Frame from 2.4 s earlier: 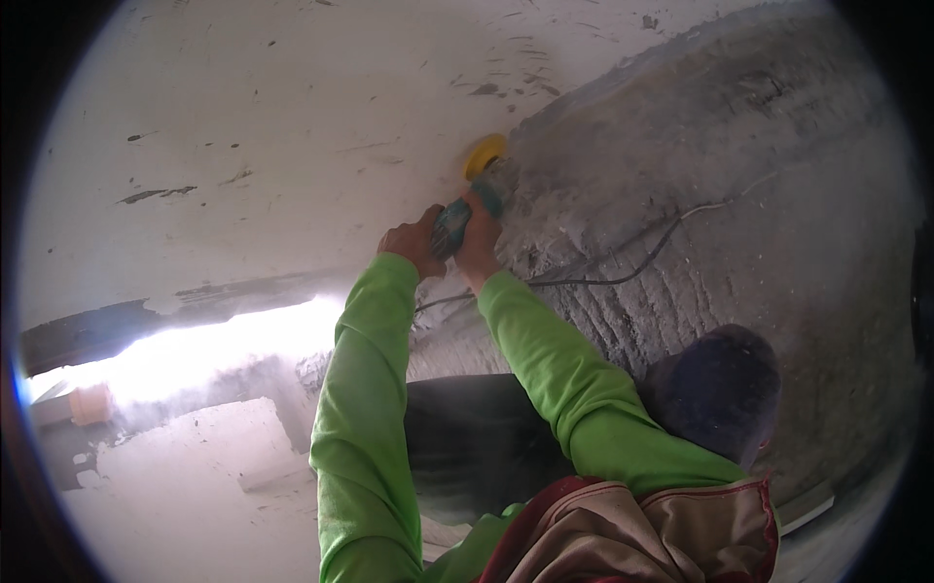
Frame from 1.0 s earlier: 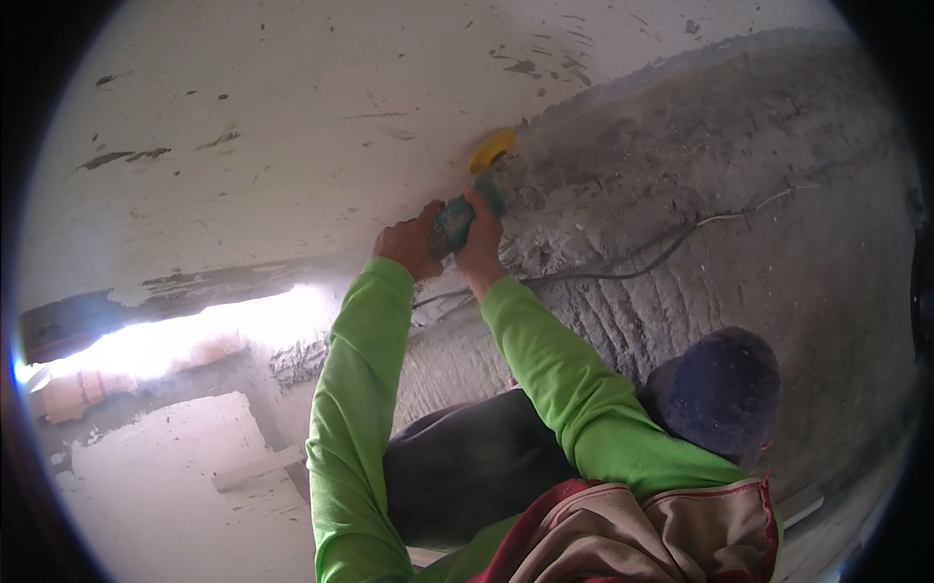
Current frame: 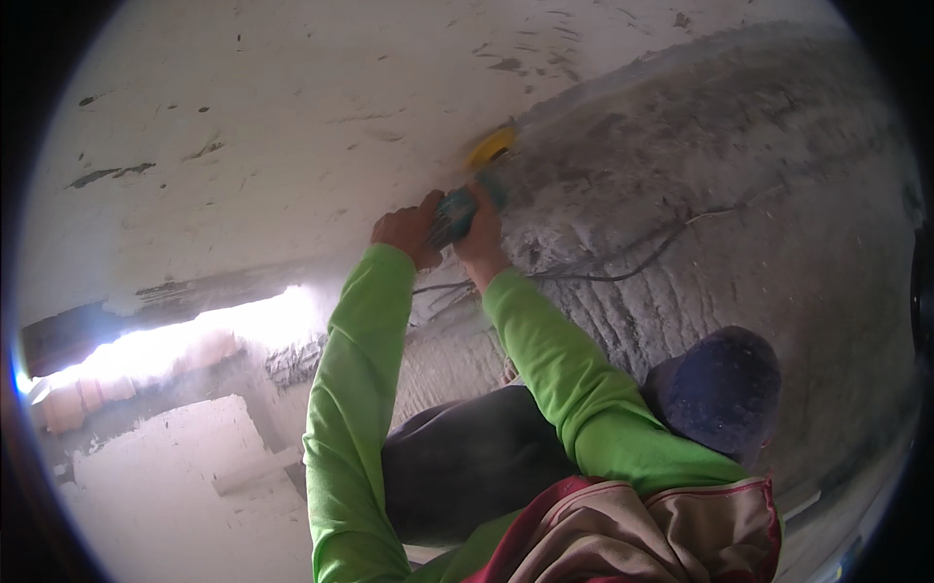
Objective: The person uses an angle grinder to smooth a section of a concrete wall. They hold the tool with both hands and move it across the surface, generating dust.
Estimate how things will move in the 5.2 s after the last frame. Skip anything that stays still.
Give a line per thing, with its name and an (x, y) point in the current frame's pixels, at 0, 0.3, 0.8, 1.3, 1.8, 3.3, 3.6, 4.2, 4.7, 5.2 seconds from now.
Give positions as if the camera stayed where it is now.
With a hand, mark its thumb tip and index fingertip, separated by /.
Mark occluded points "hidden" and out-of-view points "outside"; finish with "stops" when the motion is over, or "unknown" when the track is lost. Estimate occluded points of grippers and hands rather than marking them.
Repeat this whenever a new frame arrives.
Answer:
teal angle grinder with yellow disc: (467, 201) (484, 185) (467, 199) (451, 220) (533, 200) (555, 230) (545, 234) (525, 250) (508, 265) (499, 249)
left hand: (429, 258)/(438, 196) (443, 243)/(452, 182) (428, 257)/(435, 197) (422, 281)/(423, 218) (504, 293)/(536, 234) (655, 332)/(649, 333) (595, 357)/(580, 360) (485, 361)/(490, 330) (498, 310)/(489, 280) (523, 265)/(495, 245)
right hand: (475, 183)/(467, 186) (494, 168)/(484, 172) (473, 183)/(466, 188) (455, 201)/(450, 204) (547, 176)/(527, 185) (581, 196)/(539, 201) (570, 196)/(536, 198) unknown

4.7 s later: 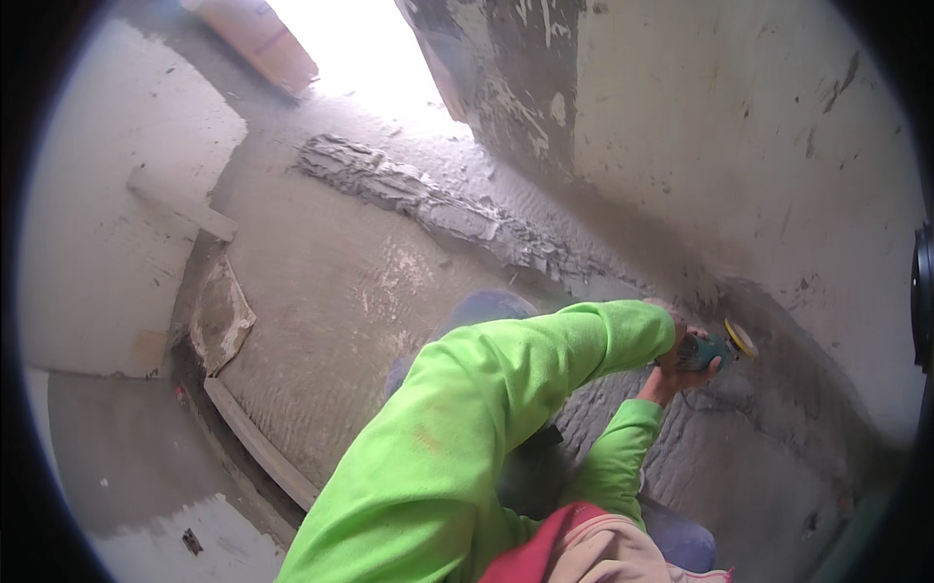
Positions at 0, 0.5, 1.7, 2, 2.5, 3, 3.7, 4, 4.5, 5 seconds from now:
teal angle grinder with yellow disc: (700, 351) (696, 335) stops
left hand: (666, 366)/(666, 340) (691, 356)/(684, 326) (706, 344)/(696, 312) (702, 346)/(691, 314) (706, 346)/(694, 309) (707, 342)/(693, 305) (705, 349)/(693, 316) stops

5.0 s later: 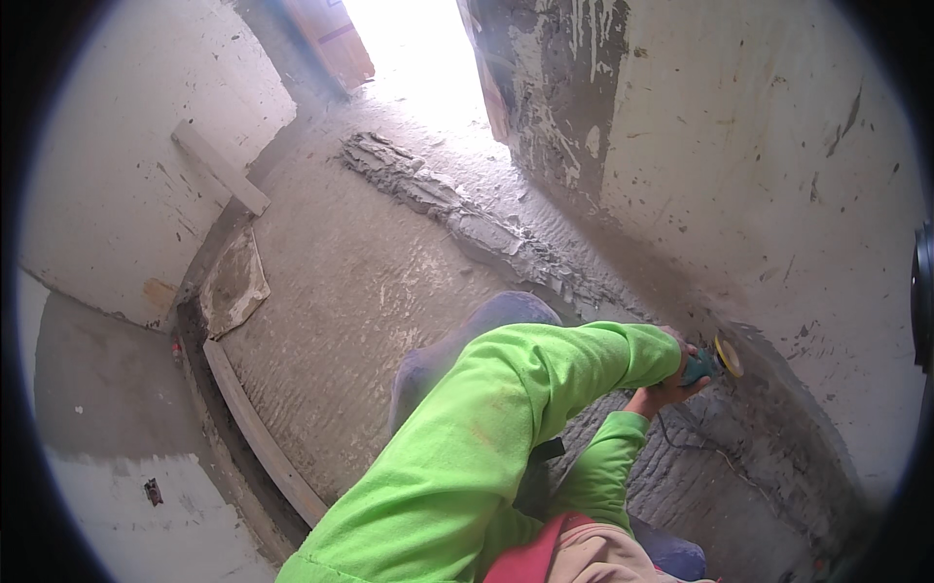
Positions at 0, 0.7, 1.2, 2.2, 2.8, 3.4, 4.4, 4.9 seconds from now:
teal angle grinder with yellow disc: (699, 366) (699, 366) (696, 366) (683, 360) (681, 367) stops
left hand: (704, 384)/(695, 352) (705, 383)/(698, 345) (702, 384)/(693, 349) (686, 373)/(674, 339) (647, 395)/(659, 346) stops

